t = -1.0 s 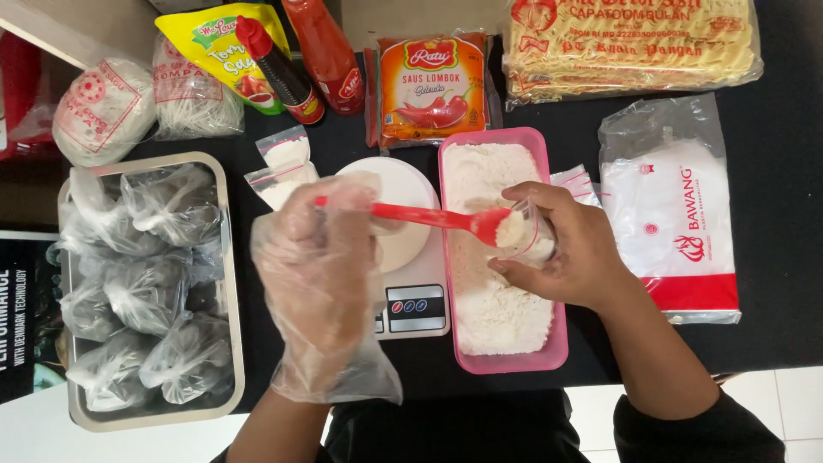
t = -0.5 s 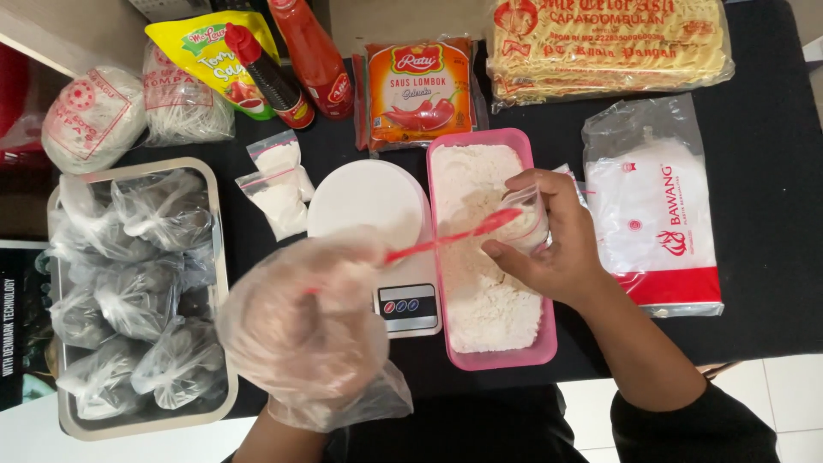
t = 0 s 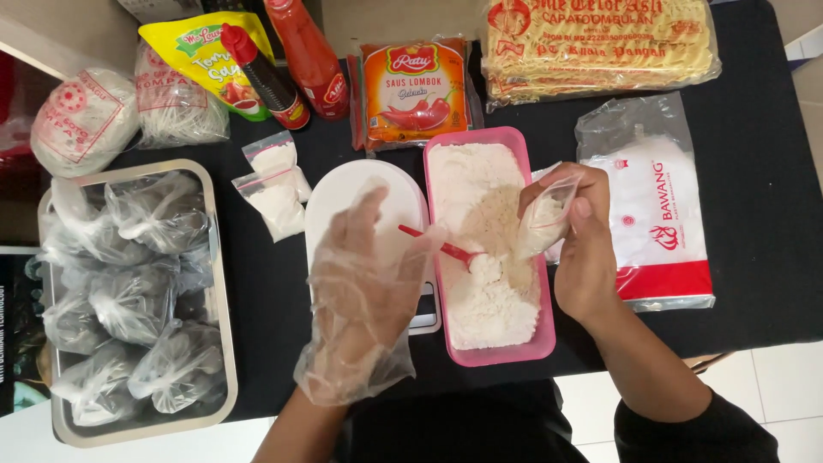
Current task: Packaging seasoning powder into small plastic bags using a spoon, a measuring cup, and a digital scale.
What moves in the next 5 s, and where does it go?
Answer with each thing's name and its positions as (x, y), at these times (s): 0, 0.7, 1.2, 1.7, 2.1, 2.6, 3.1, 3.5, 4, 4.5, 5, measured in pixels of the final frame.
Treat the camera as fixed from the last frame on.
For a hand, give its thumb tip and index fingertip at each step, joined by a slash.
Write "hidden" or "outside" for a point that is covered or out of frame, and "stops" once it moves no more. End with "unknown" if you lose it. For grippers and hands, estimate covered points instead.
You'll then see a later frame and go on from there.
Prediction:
small zip bag of white powder: (544, 221) (488, 237) (481, 241) (382, 259) (268, 264) (290, 234) (292, 220) (282, 225) stops
left hand: (434, 232)/(388, 196) (487, 237)/(480, 246) (461, 232)/(463, 246) (329, 261)/(341, 232) (250, 258)/(230, 261) (264, 213)/(259, 220) (269, 224)/(277, 205) (288, 248)/(262, 191) (364, 291)/(349, 262) (371, 278)/(354, 241) (370, 268)/(359, 236)
right hand: (580, 201)/(548, 181) (523, 229)/(524, 224) (498, 236)/(511, 232) (488, 248)/(484, 208) (586, 231)/(573, 228) (628, 230)/(617, 221) (613, 233)/(606, 223) (576, 241)/(565, 226) (538, 287)/(543, 240) (540, 282)/(541, 234) (539, 266)/(538, 221)

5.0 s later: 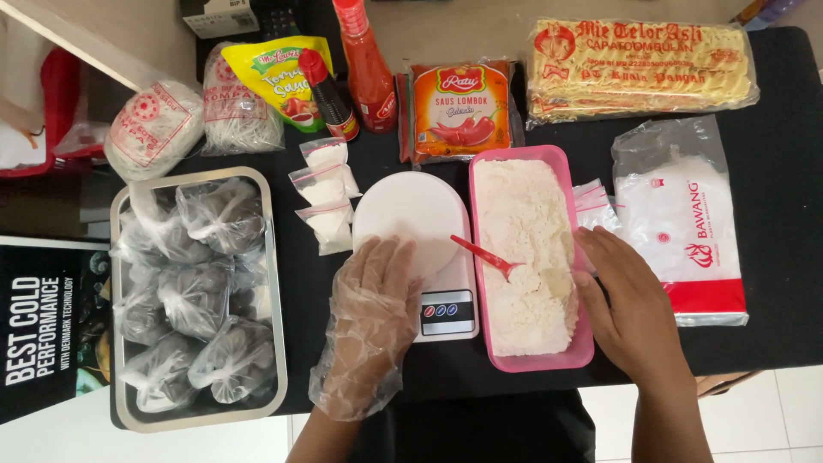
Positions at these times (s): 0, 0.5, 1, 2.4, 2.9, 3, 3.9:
left hand: (416, 275)/(407, 244) (410, 259)/(408, 230) (405, 251)/(406, 222) (327, 329)/(300, 364) (149, 316)/(136, 323) (149, 316)/(135, 321) (156, 304)/(172, 303)
right hand: (580, 278)/(578, 236) (587, 254)/(578, 223) (585, 233)/(577, 217) (512, 338)/(500, 320) (306, 307)/(312, 303) (287, 309)/(299, 305) (294, 313)/(310, 316)

